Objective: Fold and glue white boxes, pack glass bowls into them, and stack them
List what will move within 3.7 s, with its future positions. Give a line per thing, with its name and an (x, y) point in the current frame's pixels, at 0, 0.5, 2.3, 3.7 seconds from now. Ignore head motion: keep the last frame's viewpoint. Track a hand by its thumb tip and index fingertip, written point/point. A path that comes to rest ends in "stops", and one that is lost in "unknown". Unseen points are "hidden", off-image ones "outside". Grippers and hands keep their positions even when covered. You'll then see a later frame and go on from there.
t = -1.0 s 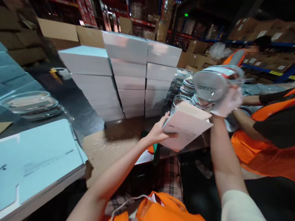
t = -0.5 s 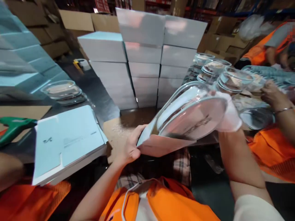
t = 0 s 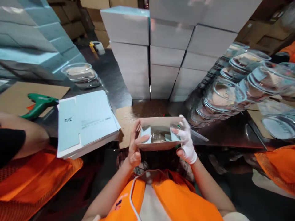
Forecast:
white cardboard box: (159, 135) (160, 136) (153, 147) (154, 158)
green hot glue gun: (182, 135) (182, 135) (183, 140) (176, 125)
left hand: (140, 155)/(148, 137) (150, 151)/(147, 138) (150, 145)/(146, 139) (151, 146)/(150, 145)
right hand: (178, 156)/(173, 131) (183, 133)/(183, 129) (173, 150)/(178, 150) (164, 150)/(159, 145)

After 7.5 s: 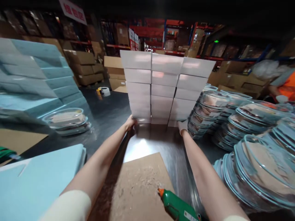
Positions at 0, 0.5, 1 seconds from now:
white cardboard box: (136, 60) (132, 55) (132, 55)
white cardboard box: (39, 181) (39, 181) (61, 171)
left hand: (139, 116)/(138, 116) (135, 124)/(133, 122) outside

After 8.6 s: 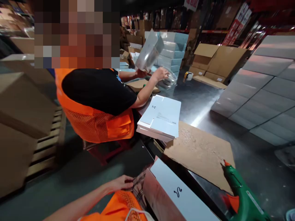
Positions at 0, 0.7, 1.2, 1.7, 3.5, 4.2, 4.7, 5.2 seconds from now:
green hot glue gun: (243, 193) (243, 193) (243, 193) (243, 193) outside (243, 206) (245, 209) (245, 209)
white cardboard box: hidden (194, 214) outside outside (197, 200) (192, 199) (194, 217) (186, 219)

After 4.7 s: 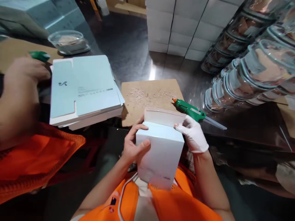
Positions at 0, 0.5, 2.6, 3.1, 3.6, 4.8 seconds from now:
green hot glue gun: (189, 111) (189, 111) (189, 111) (189, 111) (189, 111) (199, 115)
white cardboard box: (159, 150) (153, 158) (266, 104) (221, 100) (179, 108) (153, 114)
glass bowl set with lids: (265, 66) (265, 66) hidden hidden (178, 104) hidden
left hand: (148, 139)/(144, 128) (148, 137)/(146, 131) (271, 77)/(255, 89) (212, 134)/(208, 83) (164, 126)/(157, 96) (145, 128)/(137, 117)
right hand: (175, 124)/(173, 120) (170, 144)/(160, 135) unknown

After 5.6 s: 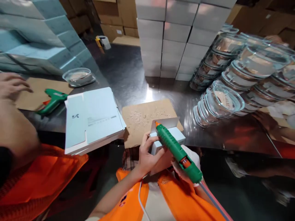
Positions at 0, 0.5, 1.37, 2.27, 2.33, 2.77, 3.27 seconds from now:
green hot glue gun: (190, 137) (192, 142) (175, 125) stops
white cardboard box: (165, 146) (161, 146) (164, 154) (161, 133) (167, 125) (180, 91) (183, 89)
left hand: (164, 146)/(161, 140) (158, 146)/(155, 141) (155, 143)/(150, 133) (134, 119)/(138, 116) (131, 120)/(134, 113) (118, 130)/(111, 120) unknown

